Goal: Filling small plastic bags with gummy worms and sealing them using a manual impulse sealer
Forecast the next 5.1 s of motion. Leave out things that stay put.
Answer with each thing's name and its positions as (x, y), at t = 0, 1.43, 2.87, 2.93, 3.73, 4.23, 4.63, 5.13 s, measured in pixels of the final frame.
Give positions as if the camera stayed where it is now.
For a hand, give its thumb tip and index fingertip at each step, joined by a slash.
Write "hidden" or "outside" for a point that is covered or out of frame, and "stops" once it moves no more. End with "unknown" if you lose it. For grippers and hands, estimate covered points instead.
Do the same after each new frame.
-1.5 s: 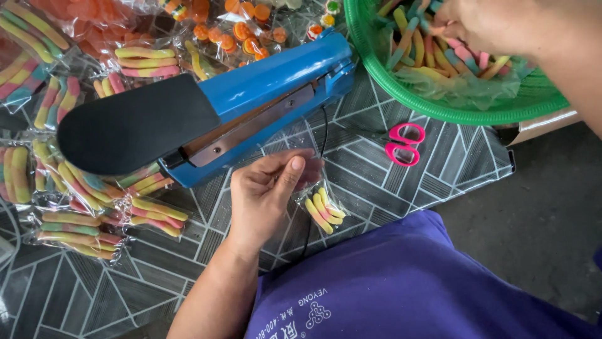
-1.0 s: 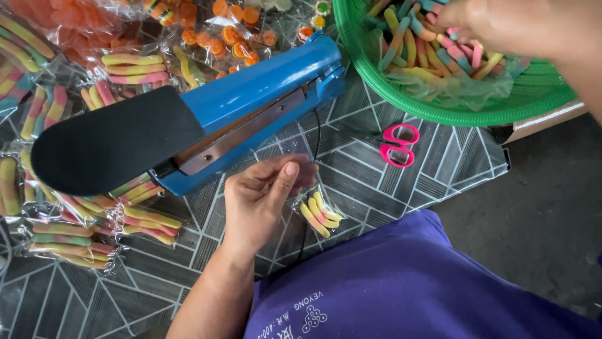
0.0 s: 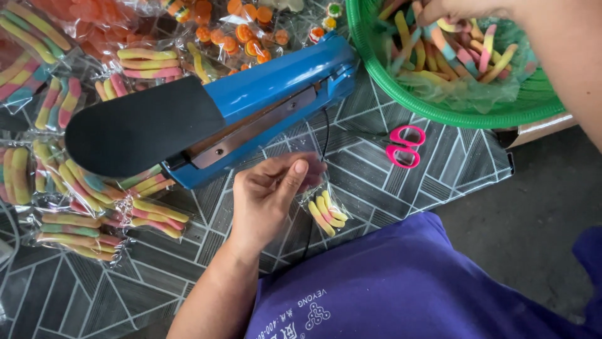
clear plastic bag with yellow-pink gummy worms: (319, 195) (321, 201) (318, 208) stops
bunch of orange, blue and pink gummy worms: hidden (409, 99) (300, 170) (302, 169) (312, 171) (295, 164) (296, 168) (302, 176)
left hand: (314, 160)/(322, 157) (319, 174)/(326, 168) (320, 194)/(325, 167) (320, 192)/(327, 171) (325, 193)/(327, 167) (311, 187)/(316, 162) (316, 185)/(314, 168) (319, 185)/(319, 171)

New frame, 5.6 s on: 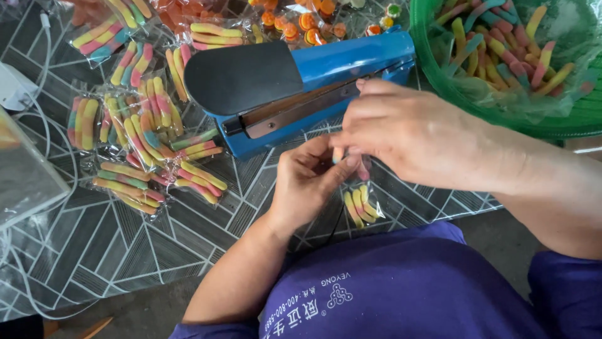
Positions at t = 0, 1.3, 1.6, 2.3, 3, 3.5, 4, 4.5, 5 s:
clear plastic bag with yellow-pink gummy worms: (357, 188) (360, 187) (362, 186) (357, 178) (342, 158) (334, 168) (332, 163) (328, 154) (330, 154)
bunch of orange, blue and pink gummy worms: (348, 158) (359, 156) (361, 158) (355, 159) (334, 133) (312, 138) (314, 133) (317, 125) (320, 124)
left hand: (356, 158)/(361, 153) (370, 171)/(365, 139) (366, 162)/(373, 147) (340, 148)/(345, 141) (348, 152)/(349, 143) (327, 144)/(321, 146) (338, 149)/(332, 153) (338, 149)/(325, 159) (337, 149)/(337, 147)
right hand: (356, 146)/(332, 139) (366, 138)/(355, 139) (357, 132)/(357, 138) (362, 138)/(354, 132) (349, 101)/(333, 104) (316, 182)/(299, 117) (301, 177)/(316, 111) (325, 184)/(323, 129) (257, 2)/(285, 24)

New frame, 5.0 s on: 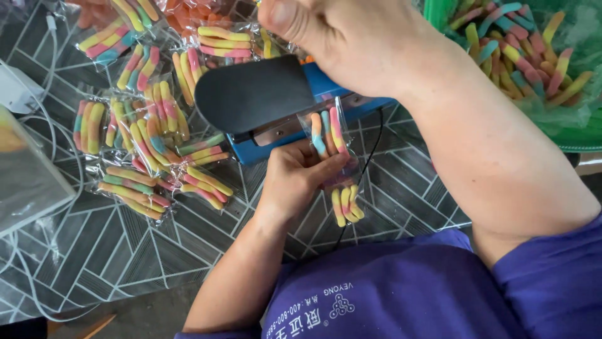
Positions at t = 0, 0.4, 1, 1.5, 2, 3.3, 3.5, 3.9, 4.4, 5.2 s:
right hand: (270, 13)/(297, 32) (245, 53)/(281, 61) (234, 65)/(272, 59) (241, 64)/(292, 81) (245, 67)/(277, 71) (249, 59)/(277, 56) (253, 55)/(275, 52) (249, 53)/(273, 51) unknown

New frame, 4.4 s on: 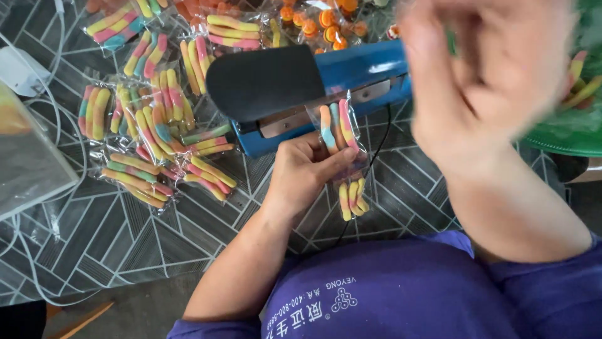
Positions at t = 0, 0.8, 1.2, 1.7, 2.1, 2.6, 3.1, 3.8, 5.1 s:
clear plastic bag with yellow-pink gummy worms: (345, 158) (343, 159) (343, 159) (343, 171) (346, 173) (345, 159) (345, 157) (372, 181) (367, 162)
bunch of orange, blue and pink gummy worms: (337, 125) (335, 128) (336, 129) (329, 141) (330, 138) (336, 127) (338, 127) (375, 164) (365, 163)
left hand: (354, 152)/(356, 148) (351, 152)/(351, 150) (352, 153)/(344, 156) (350, 154)/(341, 159) (350, 154)/(338, 161) (353, 153)/(349, 152) (354, 153)/(348, 149) (377, 193)/(383, 181) (379, 186)/(387, 153)

